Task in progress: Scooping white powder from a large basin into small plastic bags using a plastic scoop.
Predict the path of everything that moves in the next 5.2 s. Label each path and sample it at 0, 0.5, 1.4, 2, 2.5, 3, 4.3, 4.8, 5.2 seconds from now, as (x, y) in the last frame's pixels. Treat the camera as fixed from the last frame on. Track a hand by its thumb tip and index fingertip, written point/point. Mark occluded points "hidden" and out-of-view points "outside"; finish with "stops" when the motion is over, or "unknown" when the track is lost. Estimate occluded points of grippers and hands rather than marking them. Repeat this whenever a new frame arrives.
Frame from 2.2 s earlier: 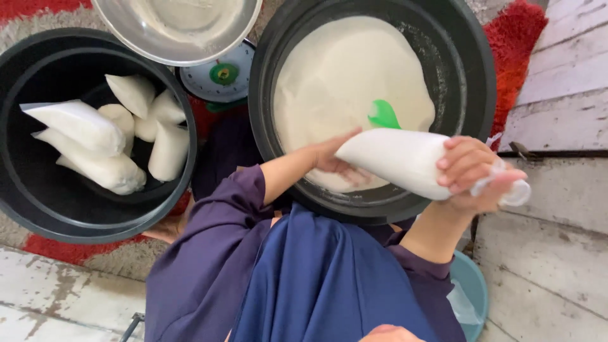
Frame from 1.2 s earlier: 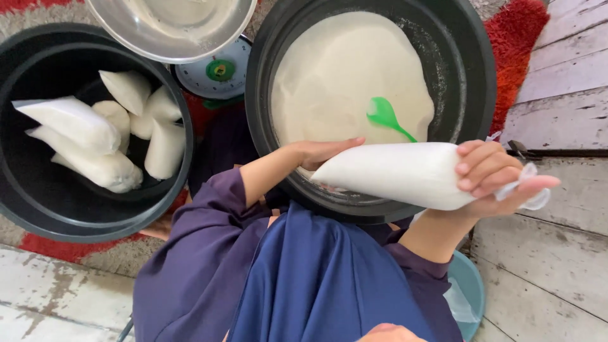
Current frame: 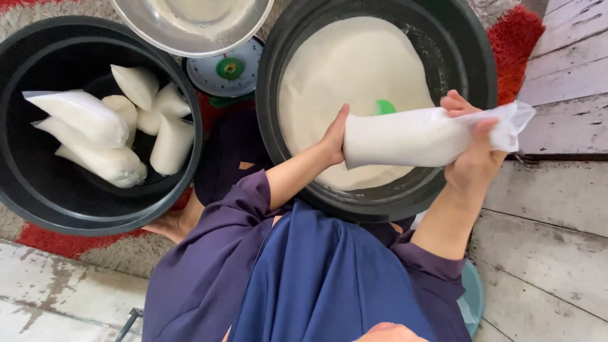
clear plastic bag filled with white powder: (418, 138) (417, 137) (419, 126) (313, 26) outside outside (213, 7) outside outside
left hand: (346, 106)/(359, 117) (350, 123)/(359, 132) (356, 109)/(366, 118) (257, 19)/outside unknown
right hand: (491, 118)/(455, 119) (504, 115)/(482, 96) (453, 137)/(479, 88) (395, 26)/(401, 9) outside outside (335, 115)/(339, 102) outside outside

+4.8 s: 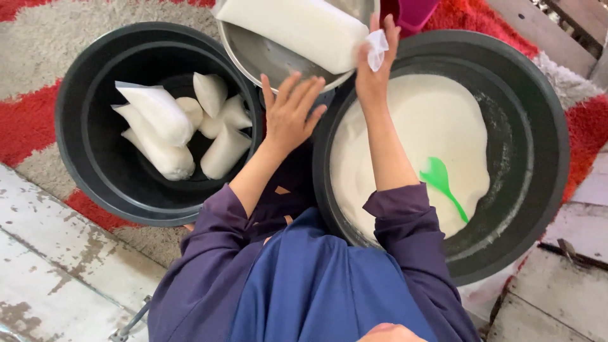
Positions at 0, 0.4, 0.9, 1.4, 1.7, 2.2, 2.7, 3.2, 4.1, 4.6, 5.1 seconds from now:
clear plastic bag filled with white powder: (296, 28) (308, 9) (435, 94) (453, 248) (438, 249) (431, 240) (432, 239) (482, 222) (452, 217) (457, 222) (457, 224)
left hand: (324, 104)/(321, 78) (322, 96)/(317, 71) (365, 132)/(358, 91) (450, 234)/(447, 215) (437, 227)/(434, 219) (431, 215)/(430, 212) (434, 215)/(432, 208) (445, 243)/(460, 190) (447, 181)/(445, 180) (452, 199)/(450, 194) (462, 210)/(460, 205)
right hand: (364, 46)/(387, 23) (405, 16)/(368, 17) (596, 107)/(519, 113) (487, 184)/(470, 167) (463, 172)/(463, 182) (453, 166)/(449, 179) (455, 159)/(446, 168) (535, 232)/(536, 184) (468, 217)/(471, 185) (468, 215)/(470, 184) (421, 212)/(445, 179)

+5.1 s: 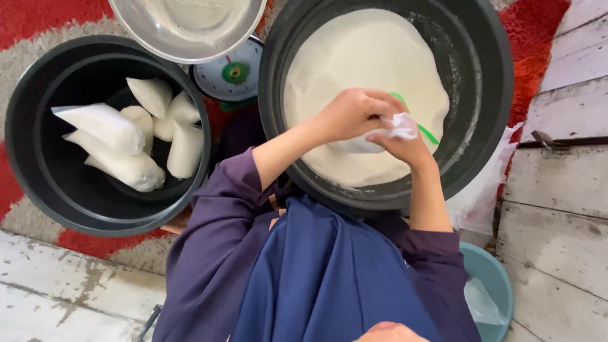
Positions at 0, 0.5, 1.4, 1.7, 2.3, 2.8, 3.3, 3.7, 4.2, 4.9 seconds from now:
clear plastic bag filled with white powder: (375, 136) (395, 121) (404, 120) (339, 72) outside outside outside outside outside outside
left hand: (390, 124)/(387, 120) (378, 139)/(374, 106) (362, 96)/(355, 68) (315, 52)/(311, 39) outside outside (283, 80)/(278, 75) (287, 83)/(283, 81) (277, 83)/(277, 71) (230, 70)/(209, 42)
right hand: (366, 142)/(379, 103) (463, 104)/(443, 102) (544, 133)/(539, 112) (510, 82)/(514, 56) outside outside (381, 121)/(386, 115) (378, 118)/(378, 112) (325, 73)/(334, 51) outside

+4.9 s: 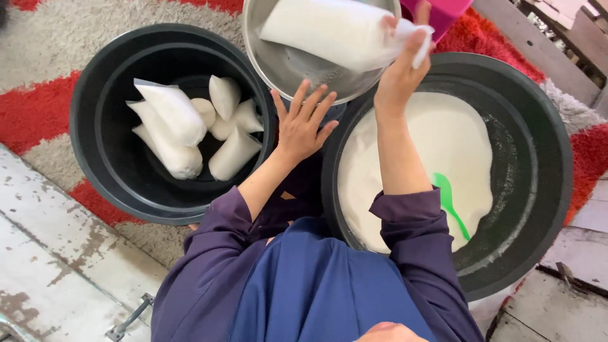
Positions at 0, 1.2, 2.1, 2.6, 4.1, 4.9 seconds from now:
clear plastic bag filled with white powder: (334, 30) (440, 223) (468, 236) (468, 239) (451, 233) (444, 235)
left hand: (338, 119)/(333, 92) (423, 211)/(435, 198) (450, 213)/(450, 213) (447, 210)/(444, 213) (449, 207)/(452, 207) (436, 222)/(446, 215)
right hand: (420, 39)/(398, 17) (437, 217)/(451, 190) (460, 235)/(469, 228) (468, 247)/(471, 246) (460, 229)/(459, 222) (446, 226)/(446, 220)

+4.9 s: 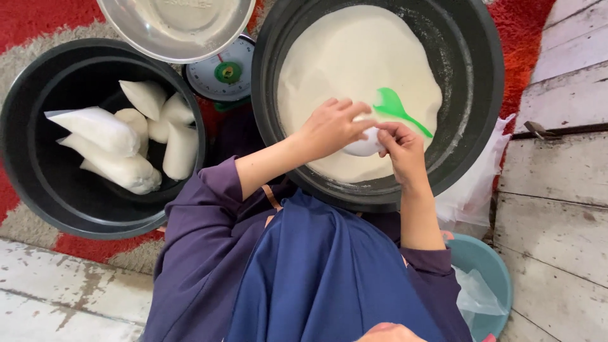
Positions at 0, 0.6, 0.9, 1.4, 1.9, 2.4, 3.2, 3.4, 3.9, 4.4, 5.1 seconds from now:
clear plastic bag filled with white powder: (363, 141) (355, 141) (353, 142) (350, 136) (338, 136) (342, 132) (353, 142) stops
left hand: (365, 133)/(368, 121) (338, 138)/(366, 126) (346, 121)/(349, 129) (345, 128)/(343, 124) (341, 114)/(339, 113) (338, 127)/(330, 122) (356, 138)/(356, 136) (360, 140)/(354, 129) (350, 139)/(350, 130) (348, 139)/(349, 131) (354, 131)/(352, 135)
right hand: (380, 132)/(378, 126) (366, 140)/(368, 140) (367, 140)/(367, 142) (362, 143)/(375, 147) (354, 133)/(358, 152) (352, 126)/(349, 141) (370, 139)/(374, 131) (360, 139)/(358, 135) (358, 133)/(363, 129) (355, 141)/(354, 143) (364, 146)/(363, 138)

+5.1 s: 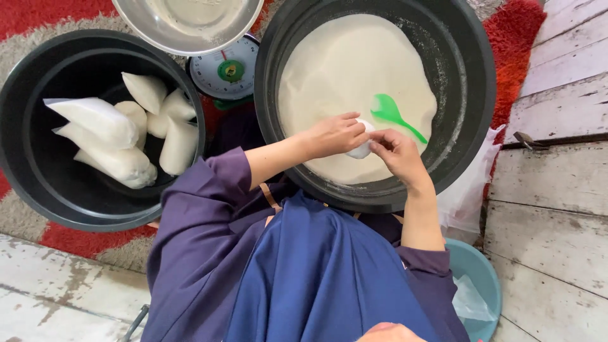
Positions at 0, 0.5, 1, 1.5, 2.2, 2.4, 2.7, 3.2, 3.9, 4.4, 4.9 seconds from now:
left hand: (363, 130)/(360, 134) (352, 136)/(350, 137) (349, 149)/(339, 141) (347, 149)/(345, 150) (362, 138)/(365, 137) (363, 135)/(367, 122) (362, 142)/(366, 124) (358, 141)/(360, 134) (365, 139)/(365, 138) (353, 149)/(353, 144) (361, 155)/(378, 118)
right hand: (371, 146)/(370, 139) (374, 130)/(374, 132) (379, 130)/(375, 114) (375, 121)/(367, 126) (376, 134)/(374, 131) (367, 141)/(367, 137) (366, 136)/(369, 134) (361, 140)/(362, 140) (369, 145)/(368, 138) (372, 136)/(371, 134) (403, 137)/(395, 125)

